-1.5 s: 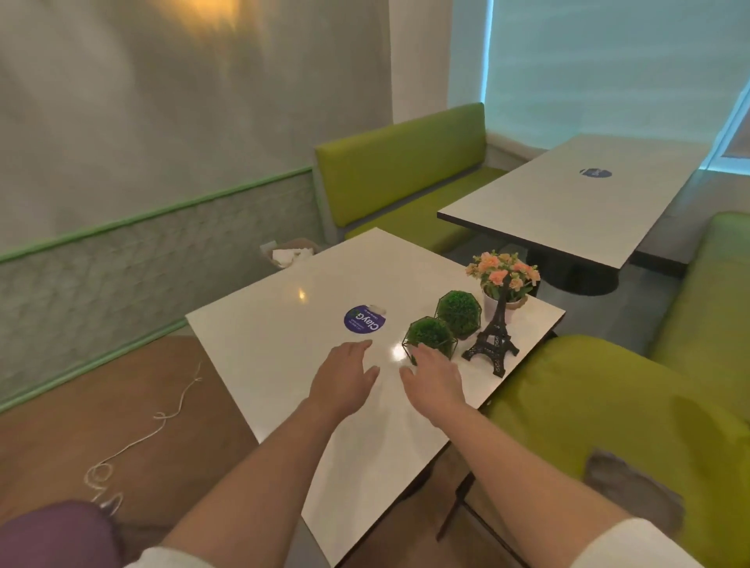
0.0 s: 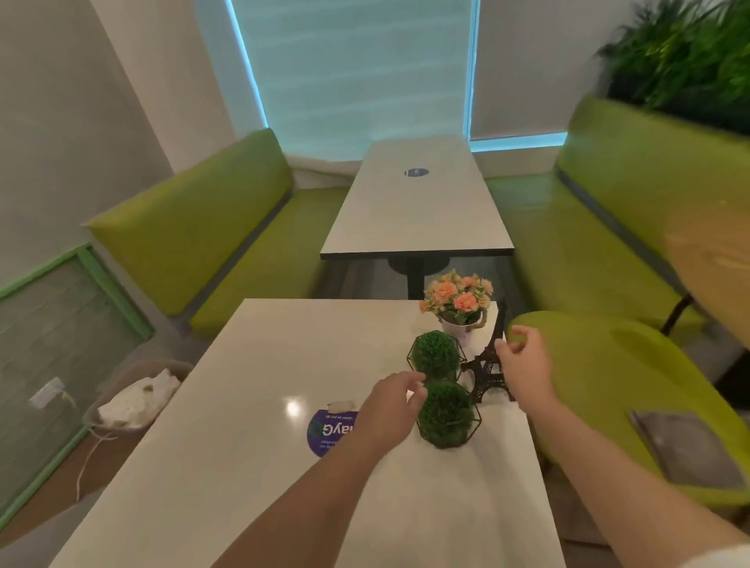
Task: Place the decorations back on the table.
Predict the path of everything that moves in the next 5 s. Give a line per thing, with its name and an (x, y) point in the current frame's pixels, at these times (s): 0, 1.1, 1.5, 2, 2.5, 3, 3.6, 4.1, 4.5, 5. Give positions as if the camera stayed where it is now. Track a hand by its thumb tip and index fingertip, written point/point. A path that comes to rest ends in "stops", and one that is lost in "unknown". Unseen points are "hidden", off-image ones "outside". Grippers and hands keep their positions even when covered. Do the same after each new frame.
black Eiffel Tower model: (489, 364) (493, 328) (397, 308) (284, 324) (250, 330) (248, 324) (249, 321) (245, 314) (242, 313) (237, 311)
left hand: (424, 386)/(424, 375) (475, 341)/(472, 323) (403, 328)/(393, 302) (271, 334)/(274, 316) (238, 340)/(239, 318) (239, 331)/(242, 313) (234, 332)/(235, 319) (231, 324)/(234, 314) (232, 324)/(234, 314) (226, 326)/(226, 316)
right hand: (500, 338)/(512, 327) (486, 251)/(479, 246) (377, 216)/(369, 209) (277, 317)/(278, 285) (237, 347)/(245, 324) (240, 336)/(244, 317) (246, 339)/(258, 316) (246, 331)/(255, 311) (244, 330)/(254, 311) (257, 338)/(267, 323)

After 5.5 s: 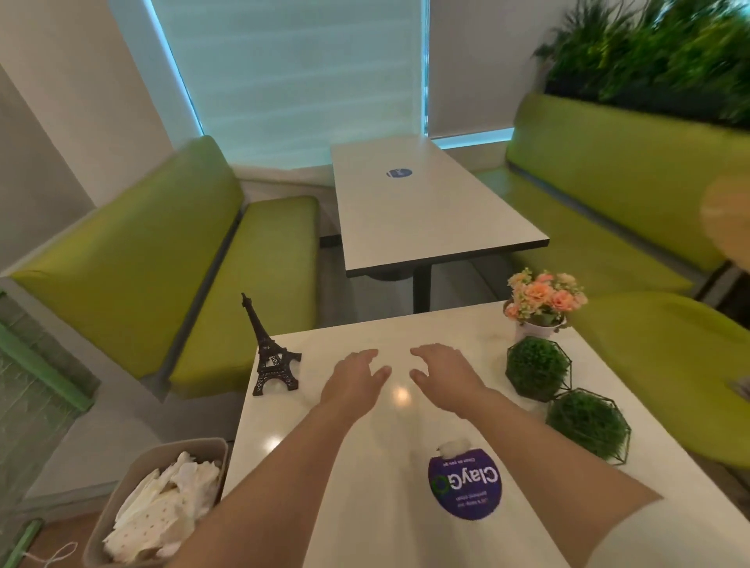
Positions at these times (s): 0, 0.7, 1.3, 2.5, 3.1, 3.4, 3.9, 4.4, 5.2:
pot of peach flowers: (543, 303) (543, 303) (535, 308) (431, 299) (349, 347) (336, 351) (322, 345) stops
left hand: (389, 363)/(376, 347) (554, 335)/(521, 332) (554, 324)/(520, 315) (445, 305)/(416, 302) (330, 370)/(331, 364) (285, 407)/(294, 404) (298, 418)/(281, 396) (299, 417)/(281, 394) (313, 368)/(306, 356)
right hand: (413, 365)/(413, 344) (581, 339)/(580, 343) (559, 334)/(557, 322) (439, 339)/(459, 307) (326, 380)/(355, 345) (316, 388)/(340, 349) (302, 382)/(327, 346) (302, 381)/(318, 349) (334, 354)/(338, 343)

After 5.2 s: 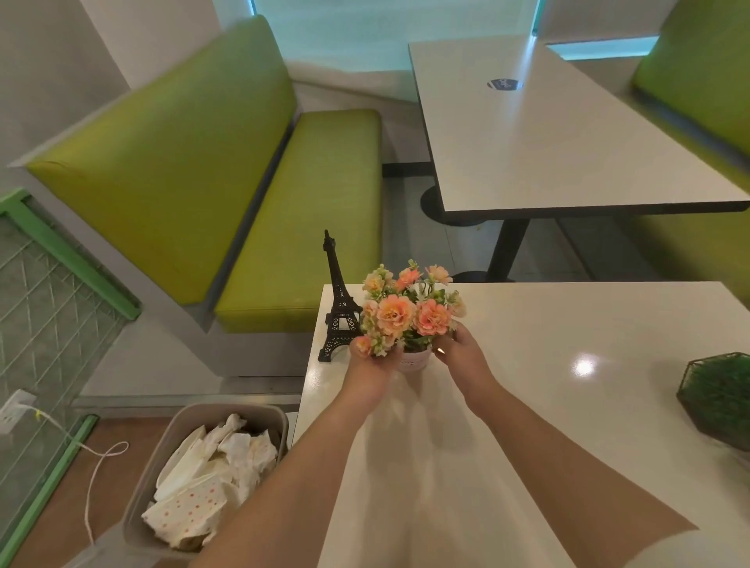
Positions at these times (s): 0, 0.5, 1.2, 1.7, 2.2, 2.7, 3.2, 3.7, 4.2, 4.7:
pot of peach flowers: (408, 317) (369, 343) (343, 363) (337, 360) (337, 365) (327, 362) stops
green grass ball in wire frame: outside outside outside outside outside outside outside outside outside (719, 467)
left hand: (401, 346)/(391, 328) (356, 374)/(334, 354) (340, 404)/(326, 380) (338, 399)/(326, 381) (381, 432)/(337, 418) (672, 493)/(629, 462) outside outside outside outside/(697, 456)
right hand: (429, 331)/(432, 314) (386, 366)/(391, 342) (360, 389)/(370, 364) (365, 383)/(374, 361) (472, 415)/(466, 395) outside/(745, 450) outside outside outside outside

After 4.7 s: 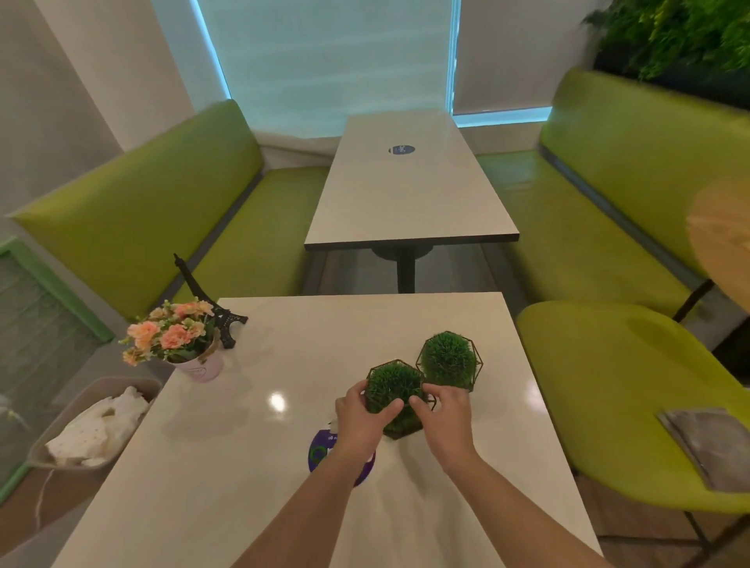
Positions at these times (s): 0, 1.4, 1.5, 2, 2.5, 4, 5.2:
green grass ball in wire frame: (395, 396) (341, 302) stops
green grass ball in wire frame: (449, 362) (449, 362) (449, 362) (449, 362) (449, 362) (431, 350) (393, 303)
left hand: (402, 403)/(371, 385) (334, 301)/(321, 285) (333, 299)/(321, 283) (331, 298)/(313, 287) (353, 303)/(350, 298) (424, 340)/(403, 342) (350, 301)/(315, 287)
right hand: (415, 396)/(422, 385) (347, 300)/(359, 292) (348, 299)/(360, 290) (348, 295)/(366, 289) (389, 315)/(389, 317) (413, 363)/(453, 337) (377, 304)/(415, 289)

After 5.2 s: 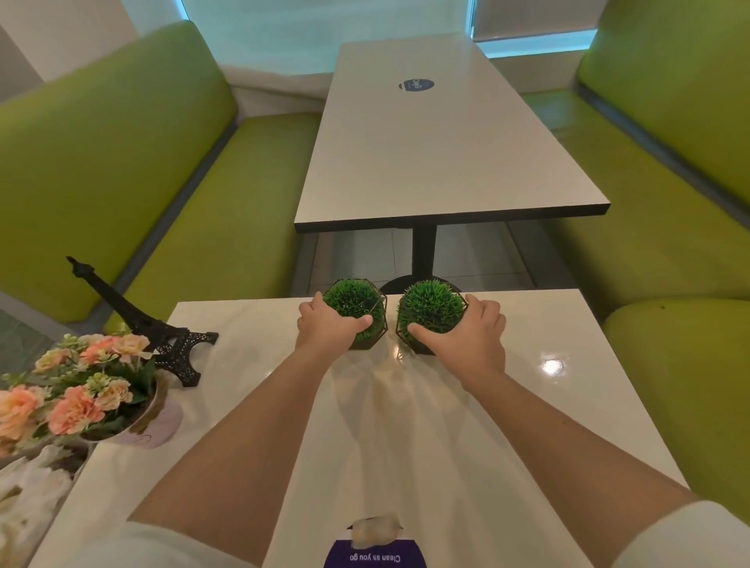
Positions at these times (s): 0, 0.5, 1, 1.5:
green grass ball in wire frame: (431, 314) (420, 308) (416, 301) (416, 302)
right hand: (413, 323)/(467, 294) (401, 309)/(452, 274) (398, 304)/(445, 268) (399, 304)/(450, 267)

